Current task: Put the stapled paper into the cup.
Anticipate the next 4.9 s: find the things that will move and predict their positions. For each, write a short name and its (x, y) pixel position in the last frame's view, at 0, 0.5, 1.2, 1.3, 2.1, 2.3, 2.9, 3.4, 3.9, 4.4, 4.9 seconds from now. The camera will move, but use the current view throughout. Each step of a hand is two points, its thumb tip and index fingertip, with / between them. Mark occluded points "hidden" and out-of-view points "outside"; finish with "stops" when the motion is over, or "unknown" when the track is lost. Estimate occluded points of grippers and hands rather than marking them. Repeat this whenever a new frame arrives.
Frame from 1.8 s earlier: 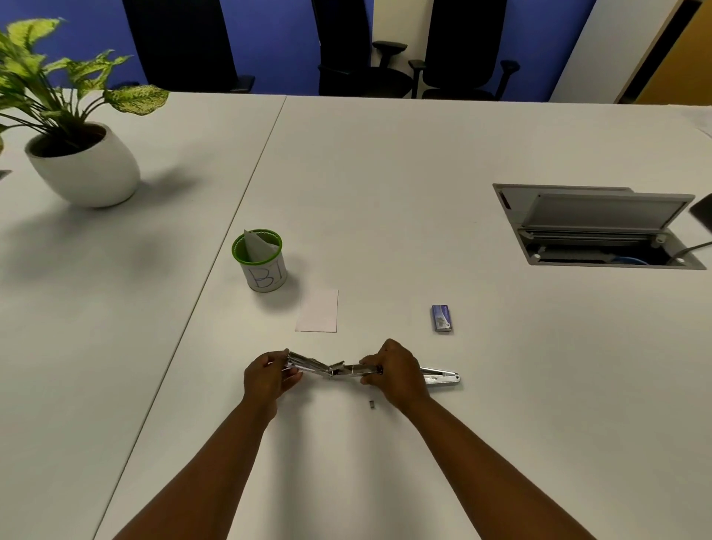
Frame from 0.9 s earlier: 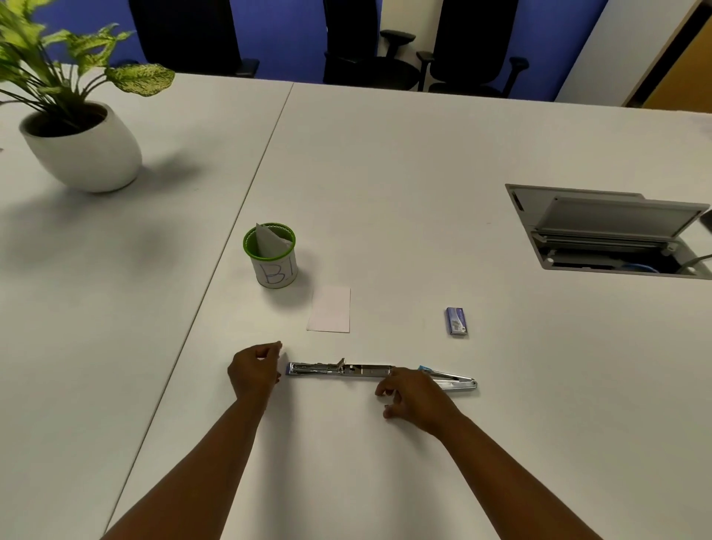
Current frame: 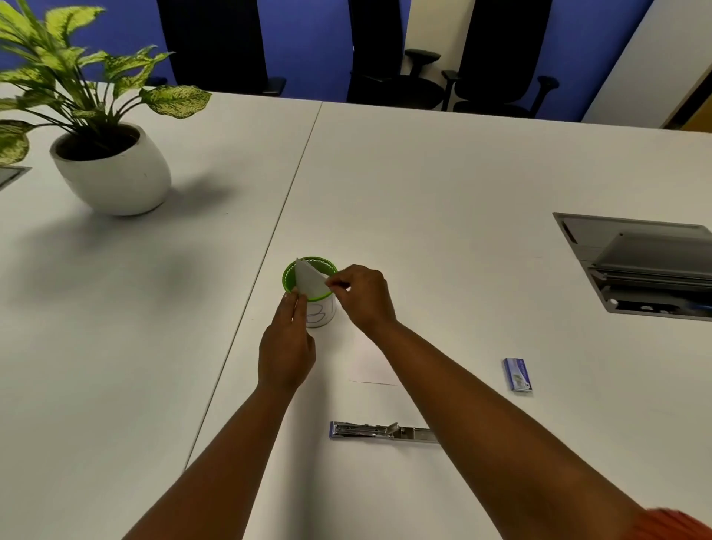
small blue staple box: (517, 375) (517, 375) (517, 375) (514, 371) (499, 387) (489, 395) (493, 408) (483, 410) (483, 407) (479, 400) (486, 403)
left hand: (300, 334)/(300, 296) (300, 337)/(301, 294) (303, 385)/(299, 356) (303, 394)/(301, 367) (357, 377)/(357, 363) (446, 389)/(470, 387) (468, 403)/(508, 402) (462, 399)/(494, 400) (454, 393)/(488, 398) (448, 387)/(477, 386) (459, 389)/(484, 394)
right hand: (333, 282)/(328, 279) (355, 288)/(347, 284) (510, 375)/(514, 355) (510, 383)/(515, 360) (507, 414)/(517, 374) (501, 423)/(509, 373) (518, 421)/(516, 379) (504, 425)/(504, 399) (518, 421)/(515, 401) (531, 405)/(528, 388) (537, 397)/(544, 389)

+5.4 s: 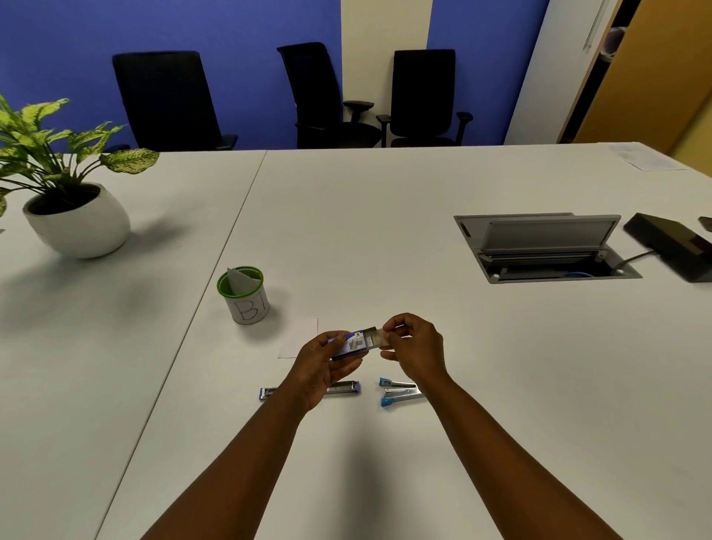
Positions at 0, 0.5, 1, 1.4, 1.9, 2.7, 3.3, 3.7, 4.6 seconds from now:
small blue staple box: (355, 342) (354, 346) (346, 348) (297, 349) (305, 355) (335, 352) (340, 353) (342, 350) (407, 324)
short strip of staples: hidden hidden (379, 329) (358, 411) (353, 427) stops
left hand: (347, 336)/(353, 335) (348, 341)/(351, 340) (338, 343)/(340, 342) (290, 345)/(291, 346) (299, 350)/(303, 349) (332, 347)/(336, 346) (339, 346)/(342, 345) (343, 344)/(347, 343) (249, 368)/(245, 346)
right hand: (389, 335)/(382, 329) (378, 334)/(387, 331) (382, 329)/(380, 332) (354, 405)/(362, 400) (364, 351)/(361, 345) (353, 360)/(354, 340) (359, 350)/(361, 345) (364, 348)/(363, 339) (407, 337)/(415, 336)

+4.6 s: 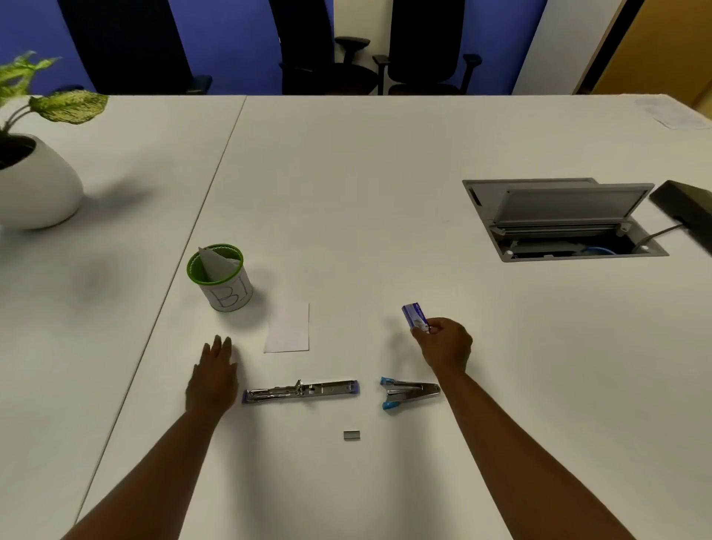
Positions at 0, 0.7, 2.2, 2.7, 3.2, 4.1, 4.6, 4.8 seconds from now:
metal stapler with dark blue tips: (301, 391) (301, 391) (287, 388) (290, 381) (313, 382) (332, 374) stops
short strip of staples: (352, 434) (352, 434) hidden hidden (324, 372) (341, 359) (342, 362) (341, 365)
left hand: (231, 364)/(225, 338) (241, 362)/(228, 335) (253, 399)/(249, 390) (253, 385)/(258, 378) (300, 380)/(305, 367) (316, 368)/(321, 355) (315, 363)/(324, 352) (317, 363)/(326, 352)
right hand: (413, 330)/(421, 327) (408, 319)/(422, 321) (346, 414)/(344, 408) (338, 378)/(337, 369) (329, 371)/(331, 371) (353, 360)/(348, 354) (356, 366)/(352, 359) (354, 367)/(353, 363)

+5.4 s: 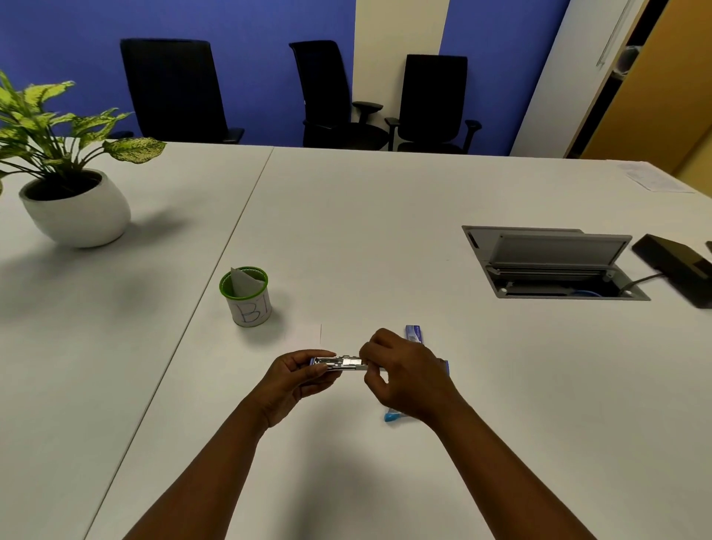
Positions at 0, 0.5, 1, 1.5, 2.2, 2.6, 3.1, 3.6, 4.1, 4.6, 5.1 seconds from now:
metal stapler with dark blue tips: (352, 364) (353, 364) (343, 375) (337, 367) (348, 376) (367, 381) (370, 385) (364, 386) (359, 385) (350, 406) (330, 421)
left hand: (330, 373)/(338, 360) (326, 368)/(336, 358) (337, 376)/(345, 367) (332, 370)/(337, 359) (342, 380)/(350, 368) (322, 371)/(331, 362) (340, 376)/(347, 368) (346, 359)/(357, 357) (292, 352)/(313, 367) (252, 369)/(274, 376) (291, 372)/(293, 344)
right hand: (369, 361)/(364, 362) (367, 360)/(370, 338) (352, 367)/(346, 366) (355, 383)/(337, 345) (356, 375)/(358, 380) (411, 394)/(399, 382) (375, 358)/(374, 354) (352, 374)/(351, 354) (335, 393)/(350, 379) (330, 422)/(340, 390) (322, 430)/(322, 401)

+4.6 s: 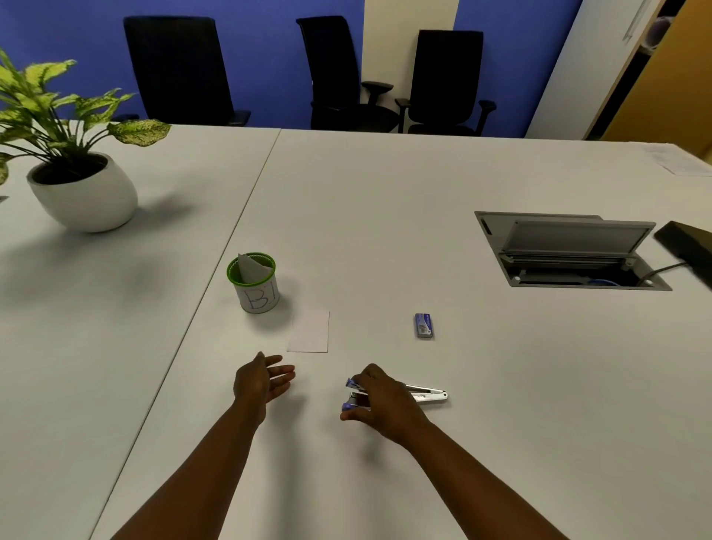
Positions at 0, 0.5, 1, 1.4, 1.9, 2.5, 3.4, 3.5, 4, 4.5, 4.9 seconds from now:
metal stapler with dark blue tips: (358, 395) (338, 409) (351, 410) stops
small white paper sheet: (309, 332) (309, 332) (305, 334) (312, 321) (371, 319) (372, 341) (379, 363) (380, 364) (368, 358) (361, 354) (369, 353)
left hand: (260, 356)/(282, 363) (299, 359)/(301, 331) (299, 364)/(300, 350) (292, 334)/(295, 334) (346, 329)/(353, 330) (360, 334)/(366, 329) (365, 330)/(376, 336) (366, 331)/(372, 341) (358, 315)/(361, 328) (353, 312)/(354, 330) (355, 338)/(356, 345)
right hand: (338, 411)/(349, 379) (330, 418)/(330, 389) (333, 383)/(339, 361) (354, 351)/(356, 343) (389, 318)/(389, 322) (387, 348)/(381, 321) (375, 325)/(374, 333) (372, 326)/(372, 334) (369, 353)/(380, 323) (367, 358)/(368, 360) (376, 341)/(374, 344)

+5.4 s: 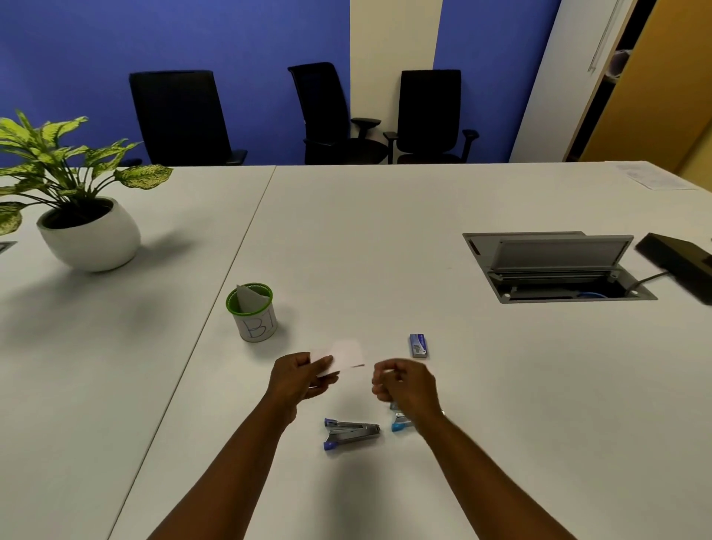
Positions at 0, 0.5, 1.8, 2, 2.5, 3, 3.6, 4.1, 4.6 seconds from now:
metal stapler with dark blue tips: (352, 433) (342, 436) (371, 408) (373, 408) (375, 406) (383, 396) (378, 396) (342, 443) (349, 441)
small white paper sheet: (340, 356) (318, 354) (354, 374) (355, 374) (357, 373) (347, 368) (333, 369) (314, 364) (320, 369)
left hand: (332, 360)/(331, 364) (311, 357)/(304, 352) (351, 374)/(348, 372) (350, 368)/(347, 374) (350, 367)/(347, 368) (339, 366)/(336, 369) (324, 368)/(323, 373) (304, 365)/(301, 373) (309, 378)/(312, 369)
right hand: (376, 376)/(371, 371) (352, 439)/(345, 399) (358, 367)/(353, 380) (359, 366)/(353, 379) (358, 364)/(357, 377) (353, 371)/(357, 375) (363, 381)/(361, 378) (340, 446)/(331, 420) (353, 410)/(345, 390)

